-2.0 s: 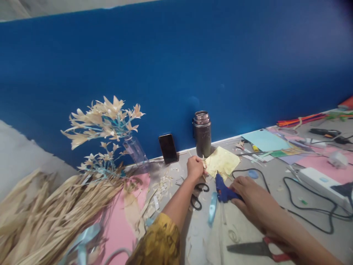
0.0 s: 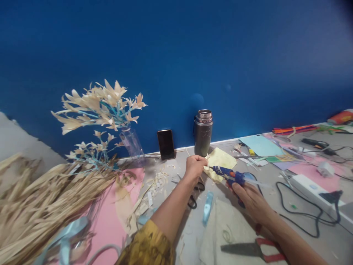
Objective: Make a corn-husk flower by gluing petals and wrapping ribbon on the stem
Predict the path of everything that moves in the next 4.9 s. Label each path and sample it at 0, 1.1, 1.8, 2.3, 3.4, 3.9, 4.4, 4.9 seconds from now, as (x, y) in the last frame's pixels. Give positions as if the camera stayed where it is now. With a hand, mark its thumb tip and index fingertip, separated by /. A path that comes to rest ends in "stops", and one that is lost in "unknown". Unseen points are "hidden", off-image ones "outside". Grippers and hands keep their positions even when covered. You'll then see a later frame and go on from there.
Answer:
blue hot glue gun: (236, 179) (224, 189) (215, 201) stops
small corn-husk flower: (207, 161) (212, 157) (223, 183) (211, 189) (212, 190) (211, 187) (218, 192) (216, 195)
left hand: (207, 163)/(207, 163) (216, 156)/(211, 157) (229, 182)/(220, 185) (212, 192)/(208, 186) (210, 198)/(212, 200) (210, 188)/(211, 192) (216, 196)/(219, 196) (215, 195)/(220, 201)
right hand: (233, 183)/(227, 190) (229, 196)/(225, 189) (228, 184)/(226, 190) (221, 188)/(222, 193) (220, 184)/(221, 190) (215, 186)/(215, 191) (220, 189)/(220, 193) (219, 195)/(218, 197)

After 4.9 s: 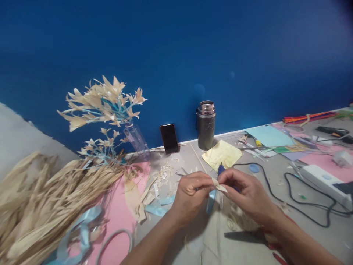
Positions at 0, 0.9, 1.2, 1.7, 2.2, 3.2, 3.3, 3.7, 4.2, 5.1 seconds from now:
small corn-husk flower: (218, 185) (189, 200) (183, 207) (188, 199) (184, 203) (182, 206) (181, 207) (186, 206) (189, 208) (189, 206)
left hand: (217, 185)/(222, 190) (186, 196)/(189, 202) (184, 210)/(183, 204) (184, 204)/(192, 202) (186, 205)/(187, 204) (181, 205)/(184, 208) (180, 206)/(184, 207) (176, 209)/(182, 214) (181, 209)/(185, 210) (188, 211)/(185, 199)
right hand: (221, 185)/(220, 187) (219, 182)/(222, 196) (213, 182)/(220, 201) (190, 201)/(193, 214) (190, 204)/(188, 211) (192, 207)/(188, 211) (193, 205)/(189, 208) (195, 205)/(191, 209) (197, 200)/(197, 213) (194, 202)/(199, 214)

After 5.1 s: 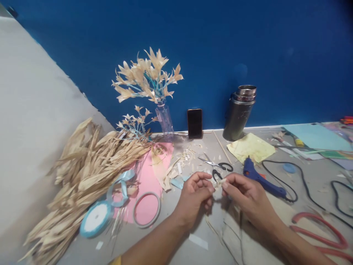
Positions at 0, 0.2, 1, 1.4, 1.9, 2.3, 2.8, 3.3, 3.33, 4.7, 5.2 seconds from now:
small corn-husk flower: (217, 185) (218, 186) (216, 184) (202, 176) (191, 194) (182, 190) (170, 184) (165, 183) (165, 183) (209, 190) (214, 189)
small corn-husk petal: hidden hidden hidden hidden hidden hidden hidden (195, 152) (196, 151) (221, 186) (222, 188)
left hand: (217, 189)/(211, 179) (218, 189)/(214, 188) (216, 185)/(210, 189) (205, 179)/(200, 185) (189, 201)/(187, 204) (182, 196)/(177, 196) (172, 190)/(168, 192) (166, 189)/(163, 192) (167, 188)/(164, 192) (216, 194)/(206, 193) (214, 185)/(206, 187)
right hand: (223, 183)/(226, 194) (223, 183)/(227, 196) (222, 180)/(222, 190) (227, 178)/(230, 199) (213, 192)/(218, 204) (212, 190)/(212, 198) (198, 152)/(196, 155) (197, 151)/(199, 156) (197, 151)/(199, 156) (226, 187)/(224, 194) (220, 185)/(226, 196)

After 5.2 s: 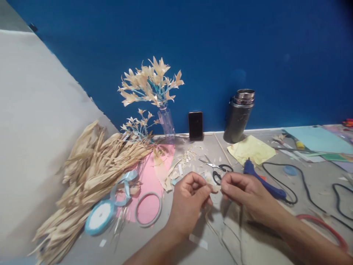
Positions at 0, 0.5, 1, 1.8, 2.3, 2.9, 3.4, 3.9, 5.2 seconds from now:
blue hot glue gun: (255, 175) (255, 175) (255, 175) (255, 175) (252, 177) (279, 158) (270, 160) (271, 160) hidden
small corn-husk flower: (213, 188) (208, 184) (212, 187) (209, 176) (232, 138) (228, 139) (234, 141) stops
small corn-husk petal: (221, 188) (222, 191) (214, 192) hidden hidden hidden hidden hidden hidden
left hand: (213, 185)/(205, 187) (214, 185)/(206, 187) (214, 183)/(204, 187) (210, 175)/(204, 179) (241, 135)/(230, 140) (233, 139)/(227, 142) (237, 142)/(232, 144) stops
right hand: (219, 185)/(225, 197) (222, 187)/(228, 200) (212, 198)/(218, 199) (241, 185)/(242, 187) (256, 183)/(258, 180) (276, 159)/(263, 164) (269, 162)/(262, 176) (269, 162)/(264, 177) unknown

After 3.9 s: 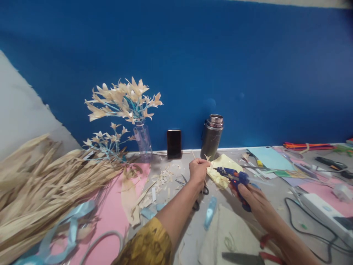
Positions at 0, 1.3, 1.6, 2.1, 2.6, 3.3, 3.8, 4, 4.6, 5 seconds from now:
blue hot glue gun: (239, 181) hidden (234, 184) (223, 195) stops
small corn-husk flower: (208, 161) (210, 162) (210, 160) (228, 169) (227, 169) (200, 196) (204, 217) (204, 214) (208, 213) (211, 219)
left hand: (212, 162)/(208, 164) (213, 164)/(209, 165) (214, 161)/(209, 163) (235, 171)/(225, 171) (233, 169)/(223, 168) (205, 200)/(197, 200) (200, 213)/(205, 218) (196, 213)/(204, 215) (199, 216)/(207, 222) (203, 224)/(212, 235)

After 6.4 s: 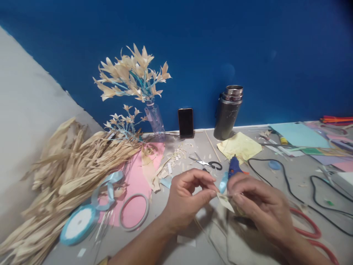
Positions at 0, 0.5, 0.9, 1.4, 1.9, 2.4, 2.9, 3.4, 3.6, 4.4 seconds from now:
small corn-husk flower: (224, 199) (219, 189) (217, 187) (217, 186) (216, 186) (216, 184) (218, 184) (216, 184) (216, 186) (218, 181)
left hand: (218, 193)/(214, 183) (218, 189)/(211, 179) (218, 188)/(210, 180) (215, 187)/(215, 187) (219, 186)/(213, 189) (215, 184)/(211, 184) (216, 186)/(219, 182) (217, 186)/(214, 190) (222, 189)/(214, 192) (222, 191)/(216, 189)
right hand: (234, 193)/(233, 201) (224, 188)/(219, 189) (223, 182)/(221, 194) (223, 183)/(221, 194) (221, 185)/(220, 195) (223, 187)/(221, 194) (225, 183)/(225, 193) (223, 187)/(221, 195) (223, 187)/(221, 195) (221, 183)/(221, 189)

